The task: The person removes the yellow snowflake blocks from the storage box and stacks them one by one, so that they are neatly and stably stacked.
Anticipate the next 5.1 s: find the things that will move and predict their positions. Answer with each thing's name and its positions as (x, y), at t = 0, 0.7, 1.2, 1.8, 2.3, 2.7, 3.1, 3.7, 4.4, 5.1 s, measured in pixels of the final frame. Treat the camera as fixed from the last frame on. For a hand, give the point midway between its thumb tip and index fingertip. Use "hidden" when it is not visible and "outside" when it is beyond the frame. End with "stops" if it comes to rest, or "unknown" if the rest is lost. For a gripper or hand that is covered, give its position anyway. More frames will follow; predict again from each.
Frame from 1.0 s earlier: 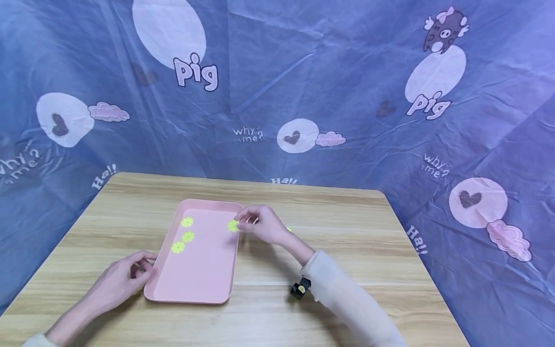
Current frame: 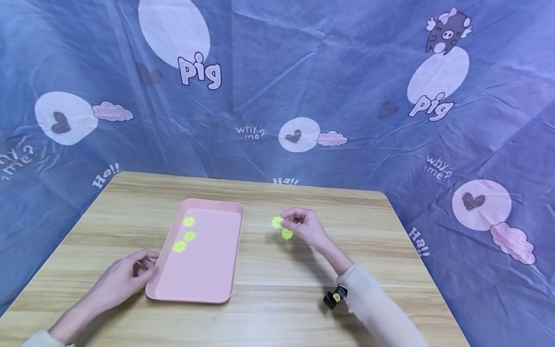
yellow snowflake block: (277, 223) (288, 226) (287, 230) stops
right hand: (286, 223) (297, 227) (296, 230) (297, 231) (296, 232) (295, 232) (296, 230) (276, 226) (235, 227) (207, 231)

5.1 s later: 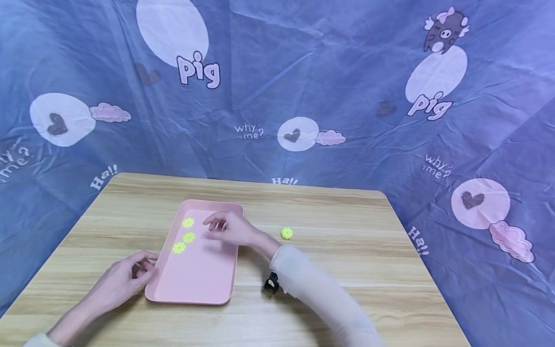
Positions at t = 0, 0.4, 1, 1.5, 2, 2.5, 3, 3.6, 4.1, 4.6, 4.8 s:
yellow snowflake block: (189, 237) (189, 237) (189, 237) (189, 244) (191, 245) (193, 242) (197, 242) (210, 242) (222, 244) (244, 238) (254, 234)
right hand: (207, 233) (198, 236) (192, 243) (191, 248) (193, 248) (197, 242) (202, 241) (215, 241) (229, 243) (252, 237) (263, 234)

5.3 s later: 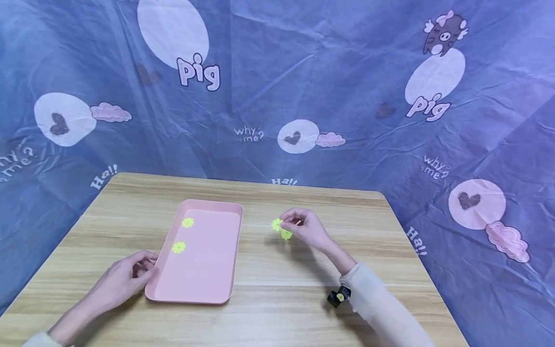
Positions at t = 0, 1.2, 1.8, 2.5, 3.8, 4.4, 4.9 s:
yellow snowflake block: (277, 225) (288, 232) (287, 234) (287, 234) hidden (288, 235) (288, 235)
right hand: (286, 225) (297, 232) (296, 234) (296, 234) (248, 225) (216, 227) (200, 225)

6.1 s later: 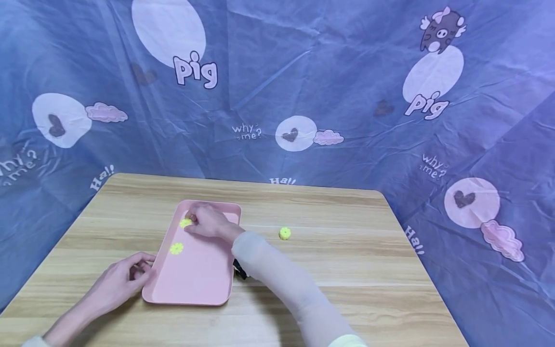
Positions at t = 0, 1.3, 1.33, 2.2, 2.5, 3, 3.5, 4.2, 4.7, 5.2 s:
yellow snowflake block: (186, 223) (189, 233) (190, 233) (202, 231) (212, 230) (233, 230) (261, 228) (286, 227) (290, 233) (289, 234)
left hand: (157, 271) (158, 277) stops
right hand: (188, 227) (194, 231) (194, 231) (209, 230) (220, 229) (240, 230) (269, 228) (295, 229) (298, 234) (298, 234)

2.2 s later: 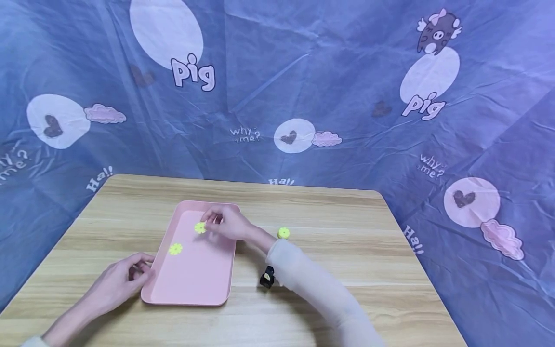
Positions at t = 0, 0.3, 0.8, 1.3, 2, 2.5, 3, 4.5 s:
yellow snowflake block: (200, 227) (210, 226) (230, 227) (257, 225) (282, 225) (287, 231) stops
right hand: (207, 226) (217, 226) (238, 227) (265, 225) (292, 226) (295, 232) (294, 232) (291, 229)

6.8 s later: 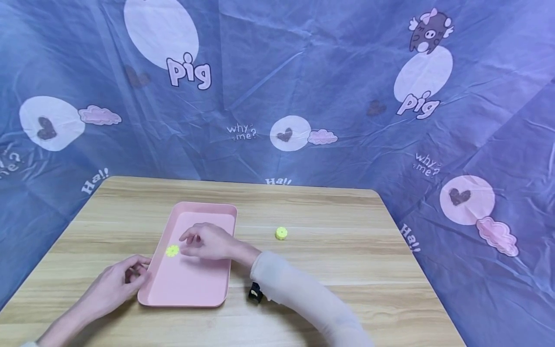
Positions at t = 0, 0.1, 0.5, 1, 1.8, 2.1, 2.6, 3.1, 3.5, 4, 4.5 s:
yellow snowflake block: (173, 251) (173, 251) (173, 251) (171, 251) (173, 248) (173, 247) (178, 246) (191, 247) (207, 246) (230, 242) (259, 234)
right hand: (182, 249) (181, 251) (177, 254) (175, 255) (174, 253) (176, 250) (185, 244) (199, 247) (216, 245) (239, 243) (267, 235)

